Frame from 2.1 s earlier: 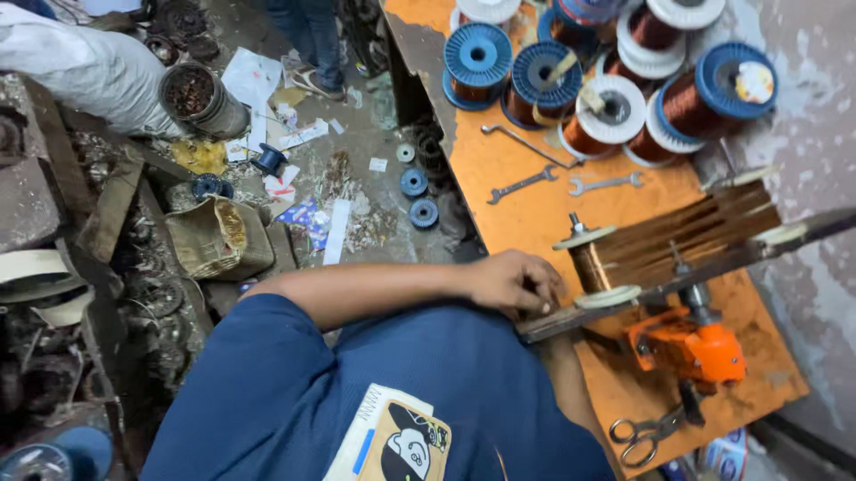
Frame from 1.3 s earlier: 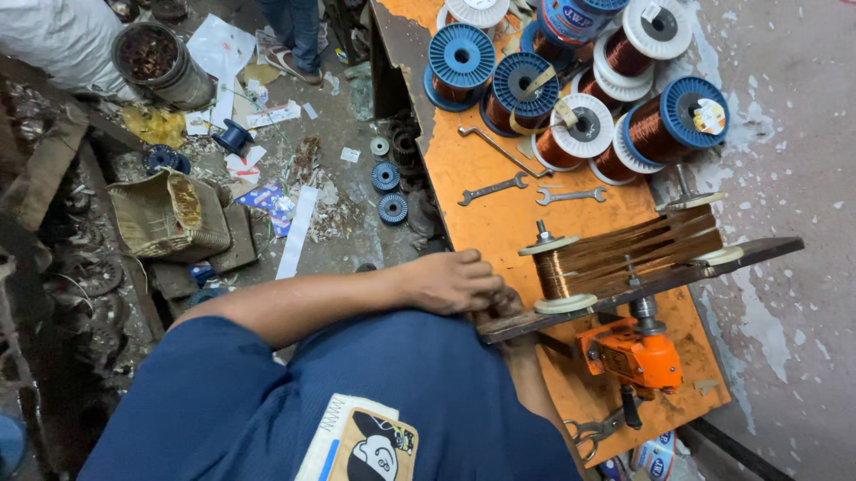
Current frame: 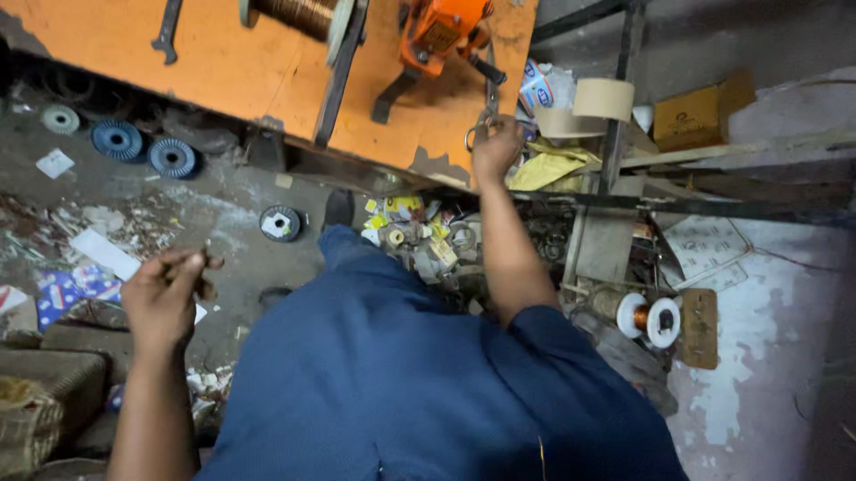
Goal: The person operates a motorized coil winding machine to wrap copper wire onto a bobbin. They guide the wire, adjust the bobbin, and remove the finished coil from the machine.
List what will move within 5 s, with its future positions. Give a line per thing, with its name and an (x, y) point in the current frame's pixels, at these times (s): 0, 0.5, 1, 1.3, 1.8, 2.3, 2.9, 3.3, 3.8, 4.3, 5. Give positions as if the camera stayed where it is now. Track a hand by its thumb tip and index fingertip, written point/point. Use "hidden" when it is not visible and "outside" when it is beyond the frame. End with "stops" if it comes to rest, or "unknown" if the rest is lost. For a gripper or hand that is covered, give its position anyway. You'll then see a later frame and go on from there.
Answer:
metal scissors: (490, 114) (473, 194) (308, 254) (301, 257) (455, 175) (450, 135) stops
short thin copper wire: hidden (214, 255) (218, 254) (220, 257) (337, 263) (394, 157) (379, 115) stops
left hand: (195, 260)/(199, 256) (201, 247)/(205, 243) (211, 260)/(211, 255) (214, 265)/(212, 261) (329, 263)/(326, 261) (385, 145)/(382, 144) (371, 112)/(365, 115) (372, 134)/(369, 125) (379, 119)/(374, 124) (376, 124)/(373, 121) (380, 116)/(376, 126)
right hand: (476, 115)/(486, 113) (455, 201)/(472, 200) (336, 296)/(341, 262) (328, 295)/(346, 266) (439, 192)/(447, 197) (425, 166)/(422, 167) (392, 112)/(382, 116) (382, 115)/(374, 113) (379, 116)/(372, 115) (390, 120)/(384, 115) (384, 111)/(380, 108)

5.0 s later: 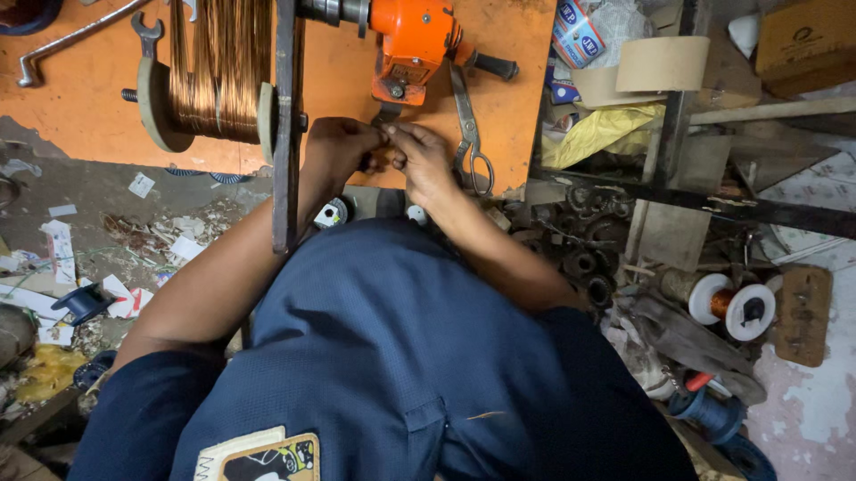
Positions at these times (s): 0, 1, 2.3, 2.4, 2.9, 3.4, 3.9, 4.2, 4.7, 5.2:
dark open-ended wrench: (147, 40) (147, 40) (147, 40) (147, 40) (147, 40) (147, 40) (147, 40) (147, 40) (161, 61) (135, 115)
copper wire coil: (217, 69) (217, 69) (217, 69) (217, 69) (217, 69) (217, 69) (269, 25) (255, 29) outside outside
dark slotted winder arm: (288, 107) (288, 107) (288, 107) (288, 107) (288, 107) (288, 107) (324, 48) (316, 56) (271, 28) (271, 28)
left hand: (382, 134)/(381, 144) (250, 244)/(248, 227) (254, 209)/(245, 136) (256, 201)/(252, 136) (262, 211)/(251, 144) (264, 180)/(268, 139) outside outside (189, 104)/(173, 101) (148, 163)/(145, 105)
right hand: (387, 125)/(383, 120) (282, 152)/(252, 143) (292, 134)/(295, 134) (293, 127)/(293, 135) (292, 129)/(285, 130) (302, 117)/(295, 120) (377, 159)/(370, 155) (362, 188)/(367, 173) outside outside

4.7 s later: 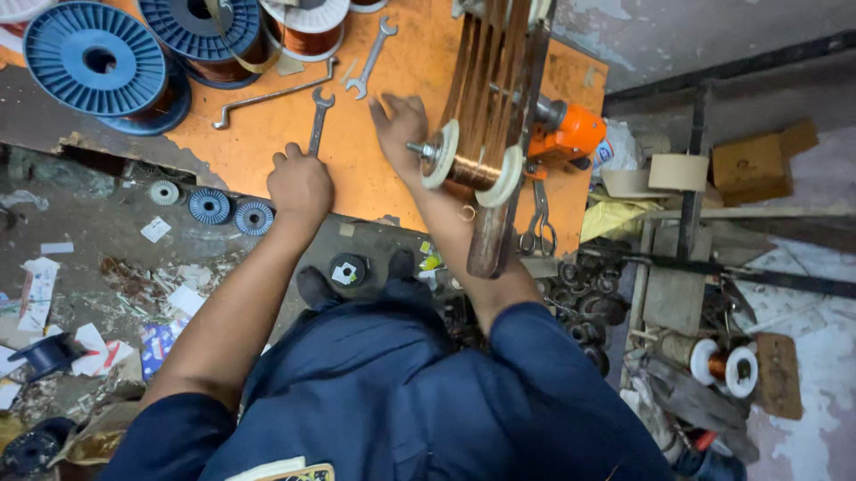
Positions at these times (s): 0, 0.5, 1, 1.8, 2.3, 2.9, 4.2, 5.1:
dark open-ended wrench: (317, 131) (330, 170) (403, 182) (385, 161) (396, 146) (404, 188) (357, 165) hidden
shiny silver wrench: (370, 57) (381, 62) (419, 122) (474, 210) (478, 187) (466, 205) (523, 148) (466, 197)
dark slotted winder arm: (519, 120) (519, 120) (519, 120) (519, 120) (519, 120) (519, 120) (585, 96) (492, 122)
left hand: (324, 165)/(309, 161) (323, 207)/(327, 163) (394, 217)/(397, 178) (399, 174)/(391, 137) (409, 162)/(401, 109) (413, 223)/(399, 167) (348, 206)/(359, 197) (397, 132)/(403, 116)
right hand: (371, 92)/(383, 95) (394, 72)/(405, 71) (488, 226)/(468, 223) (478, 243)/(467, 229) (481, 203)/(470, 194) (457, 222)/(471, 195) (516, 157)/(517, 138) (460, 188)/(460, 155)

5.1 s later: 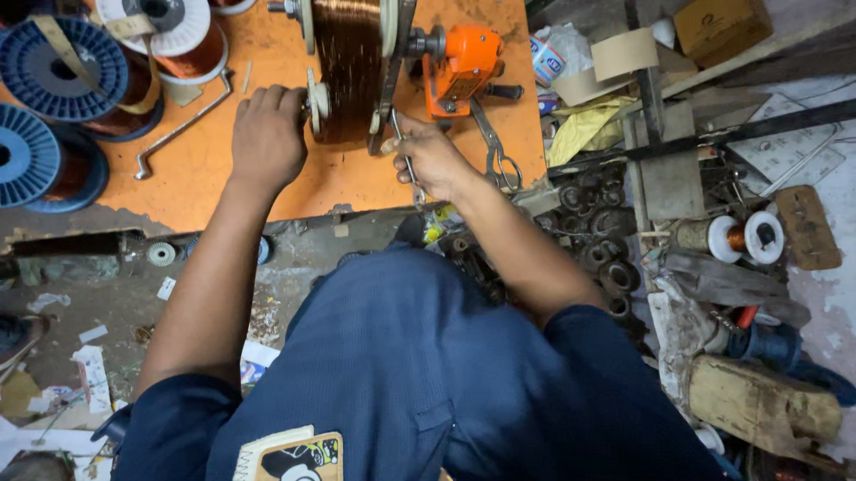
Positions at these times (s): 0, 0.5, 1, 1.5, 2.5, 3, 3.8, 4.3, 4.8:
shiny silver wrench: (405, 155) (399, 131) hidden hidden (413, 152) (422, 140) (439, 118) (433, 73) (431, 75)
dark slotted winder arm: (391, 67) (391, 67) (402, 88) (401, 97) (401, 99) (398, 95) (400, 80) stops
cream bobbin with bolt: (345, 110) (348, 120) (360, 131) (360, 141) (357, 147) (355, 145) (358, 120) (347, 81) (348, 81)
left hand: (302, 115)/(303, 97) (300, 127)/(300, 121) (309, 138)/(300, 138) (312, 143)/(302, 144) (308, 149)/(309, 139) (304, 139)/(311, 146) (308, 118)/(313, 127) (367, 149)/(287, 107) (367, 157)/(303, 109)
right hand: (393, 148)/(383, 116) (399, 141)/(395, 110) (393, 127)/(401, 106) (407, 139)/(396, 117) (408, 182)/(399, 187) (405, 75)/(388, 84) (401, 130)/(399, 139) (394, 76)/(387, 90) (397, 76)/(393, 94)

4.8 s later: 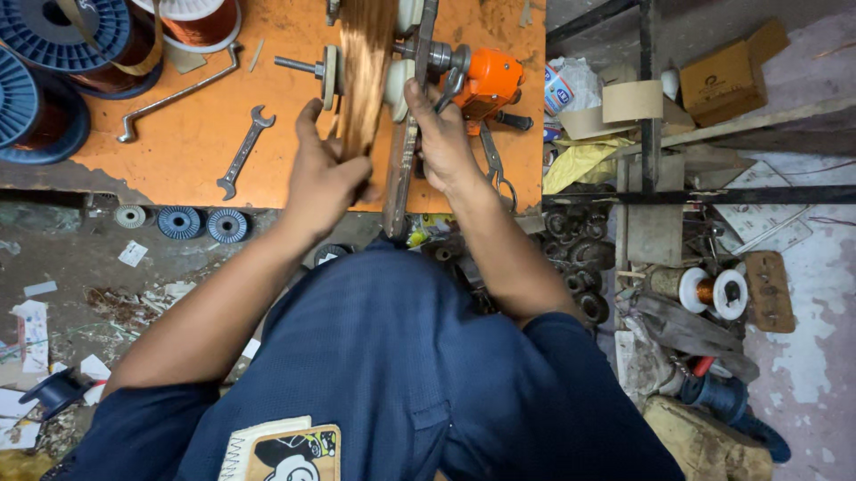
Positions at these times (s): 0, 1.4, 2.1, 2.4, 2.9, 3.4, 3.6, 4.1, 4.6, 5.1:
shiny silver wrench: (448, 91) (443, 85) (335, 176) (324, 96) (326, 103) stops
copper wire coil: (362, 80) (236, 8) (178, 76) (172, 149) (214, 243) (250, 231) (244, 225) (277, 225) (317, 279) (285, 349)
dark slotted winder arm: (415, 94) (414, 78) (399, 71) stops
cream bobbin with bolt: (364, 83) (362, 73) (357, 59) stops
left hand: (370, 162)/(312, 101) outside (159, 126)/(132, 135) (155, 202)/(130, 208) (184, 256)/(174, 254) (222, 251)/(219, 258) (222, 261)/(218, 269) (256, 275)/(241, 260) (320, 346)/(265, 334) (281, 394)/(269, 388)
right hand: (415, 87)/(406, 103) (412, 79)/(403, 101) (337, 211)/(330, 160) (302, 140)/(309, 99) (237, 214)/(190, 203) (221, 343)/(137, 269) outside (407, 304)/(416, 297) (322, 314)/(312, 315) (312, 377)/(305, 368)

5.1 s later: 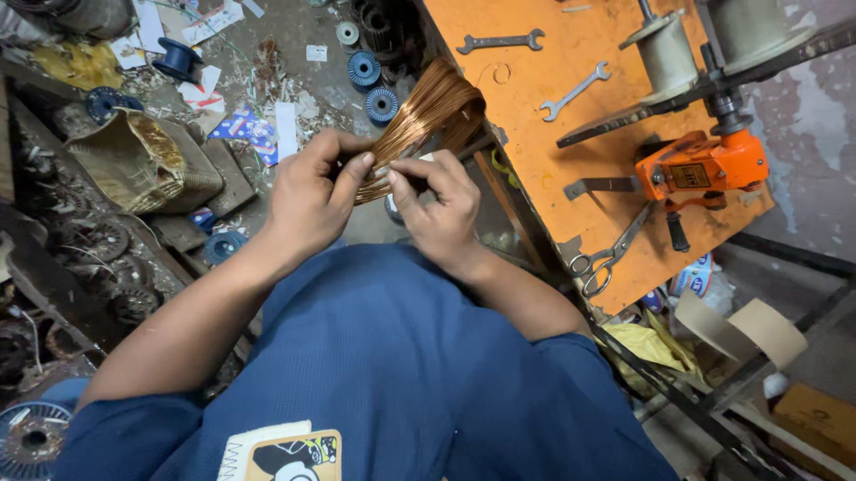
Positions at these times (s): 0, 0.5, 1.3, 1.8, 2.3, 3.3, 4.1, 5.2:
copper wire coil: (419, 127) (337, 101) (241, 103) (174, 15) outside (93, 1) outside outside
short thin copper wire: hidden hidden (227, 108) (166, 38) outside outside hidden hidden
left hand: (365, 158)/(364, 146) (300, 129)/(303, 112) (185, 93)/(182, 76) (152, 32)/(162, 34) outside (105, 0)/outside (78, 33)/outside outside
right hand: (393, 176)/(399, 164) (313, 130)/(306, 110) (229, 73)/(227, 63) (171, 68)/(173, 33) outside outside outside outside

